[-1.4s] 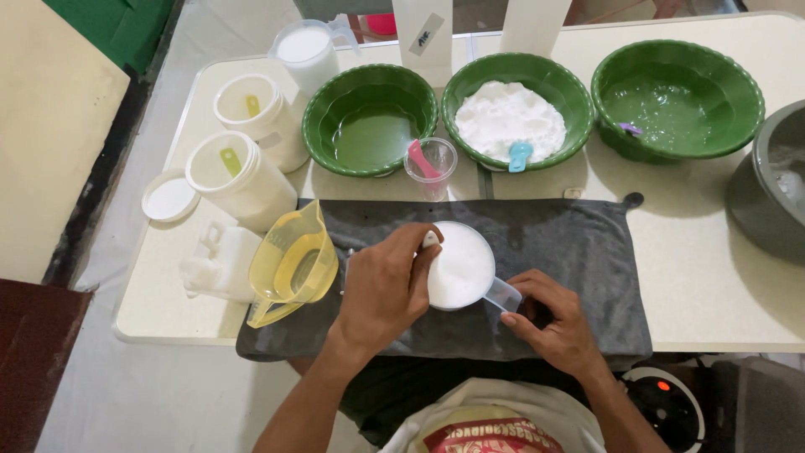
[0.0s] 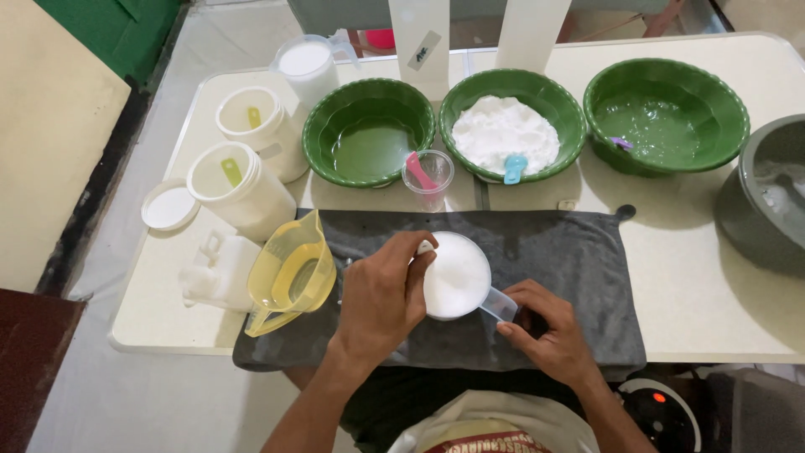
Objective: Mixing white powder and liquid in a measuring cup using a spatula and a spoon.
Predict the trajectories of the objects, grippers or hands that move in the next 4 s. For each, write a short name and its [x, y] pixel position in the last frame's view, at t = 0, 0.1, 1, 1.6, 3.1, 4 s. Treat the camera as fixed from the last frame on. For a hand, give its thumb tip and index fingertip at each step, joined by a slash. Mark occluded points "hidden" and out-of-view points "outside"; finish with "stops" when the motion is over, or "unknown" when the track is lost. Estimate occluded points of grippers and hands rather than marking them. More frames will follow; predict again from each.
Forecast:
white plastic stirring spoon: [426, 250] [434, 260] [443, 264] [445, 263] [445, 258] [438, 246]
left hand: [426, 253]/[430, 246] [436, 269]/[441, 261] [446, 271]/[452, 262] [447, 270]/[455, 260] [446, 257]/[455, 245] [435, 243]/[443, 234]

